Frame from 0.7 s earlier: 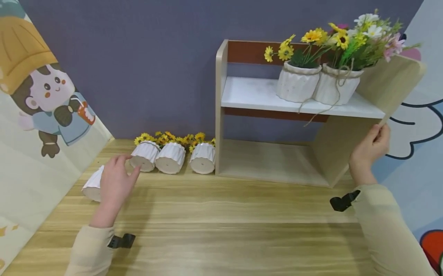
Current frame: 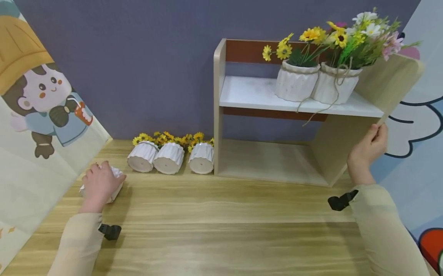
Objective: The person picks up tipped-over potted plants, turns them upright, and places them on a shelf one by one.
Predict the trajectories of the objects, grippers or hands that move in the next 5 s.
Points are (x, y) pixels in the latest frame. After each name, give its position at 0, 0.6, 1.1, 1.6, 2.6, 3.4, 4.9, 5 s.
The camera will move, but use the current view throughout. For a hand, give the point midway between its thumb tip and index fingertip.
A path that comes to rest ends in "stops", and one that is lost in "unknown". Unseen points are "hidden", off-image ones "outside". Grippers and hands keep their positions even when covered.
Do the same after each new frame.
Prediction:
white pot with red succulent: (104, 184) (105, 183) (111, 181) (114, 182) (115, 183) (129, 175) (202, 153) (209, 152)
left hand: (114, 172) (115, 177) (111, 172) (109, 172) (107, 176) (122, 164) (204, 142) (210, 141)
right hand: (378, 123) (377, 123) (377, 124) (378, 124) (377, 123) (378, 122) (384, 117) (385, 116)

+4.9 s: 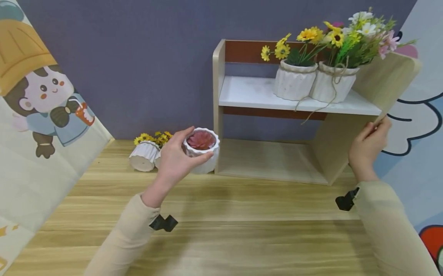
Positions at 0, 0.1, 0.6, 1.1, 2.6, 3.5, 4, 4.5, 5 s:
white pot with red succulent: (202, 151) (208, 150) (238, 139) (250, 119) (261, 83) (262, 82) (263, 81) (261, 79) (259, 78)
left hand: (204, 141) (210, 140) (240, 127) (253, 104) (262, 64) (264, 66) (265, 64) (258, 67) (249, 80)

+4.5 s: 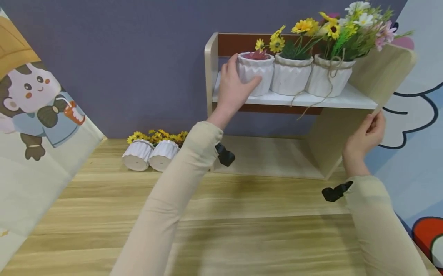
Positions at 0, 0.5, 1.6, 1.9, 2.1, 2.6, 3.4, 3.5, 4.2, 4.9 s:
white pot with yellow daisies: (198, 158) (198, 158) (198, 158) (198, 154) (198, 154) (199, 154) (192, 160) (192, 161) (191, 169) (191, 169)
left hand: (252, 62) (243, 75) (191, 141) (194, 143) (197, 143) (204, 141) (195, 154) (194, 156) (193, 171) (193, 164)

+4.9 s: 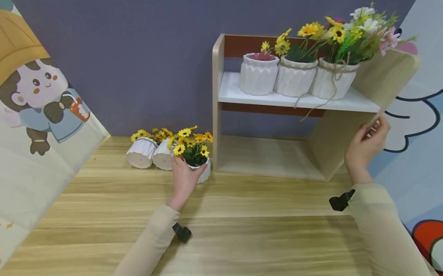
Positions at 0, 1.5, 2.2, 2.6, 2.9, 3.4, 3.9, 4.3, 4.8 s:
white pot with yellow daisies: (198, 166) (197, 165) (203, 173) (214, 176) (226, 181) (244, 176) (251, 168) (252, 164) (254, 163)
left hand: (197, 162) (196, 157) (204, 165) (216, 169) (230, 173) (248, 168) (254, 161) (257, 157) (259, 155)

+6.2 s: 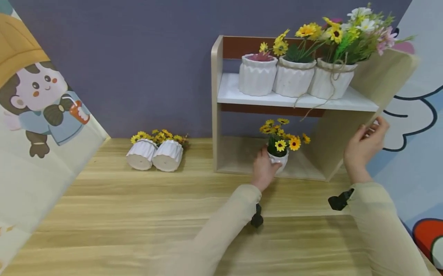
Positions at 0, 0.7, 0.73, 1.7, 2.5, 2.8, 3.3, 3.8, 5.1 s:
white pot with yellow daisies: (278, 158) (290, 155) stops
left hand: (276, 154) (289, 151) (289, 150) (272, 163) (245, 172) (232, 175) (202, 165) (182, 149) (176, 147)

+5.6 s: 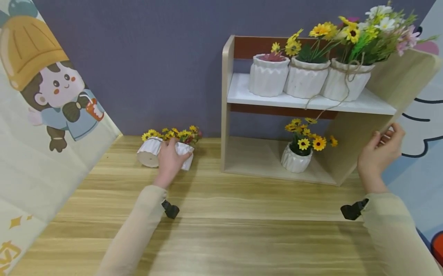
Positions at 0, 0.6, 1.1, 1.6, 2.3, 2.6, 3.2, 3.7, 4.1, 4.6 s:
white pot with yellow daisies and a red rose: (181, 154) (184, 156) (186, 157) (186, 158) (190, 164) (196, 170) (209, 179) (236, 181) (249, 177) (254, 172)
left hand: (185, 147) (185, 155) (184, 154) (184, 150) (189, 156) (197, 162) (212, 171) (238, 172) (252, 168) (257, 163)

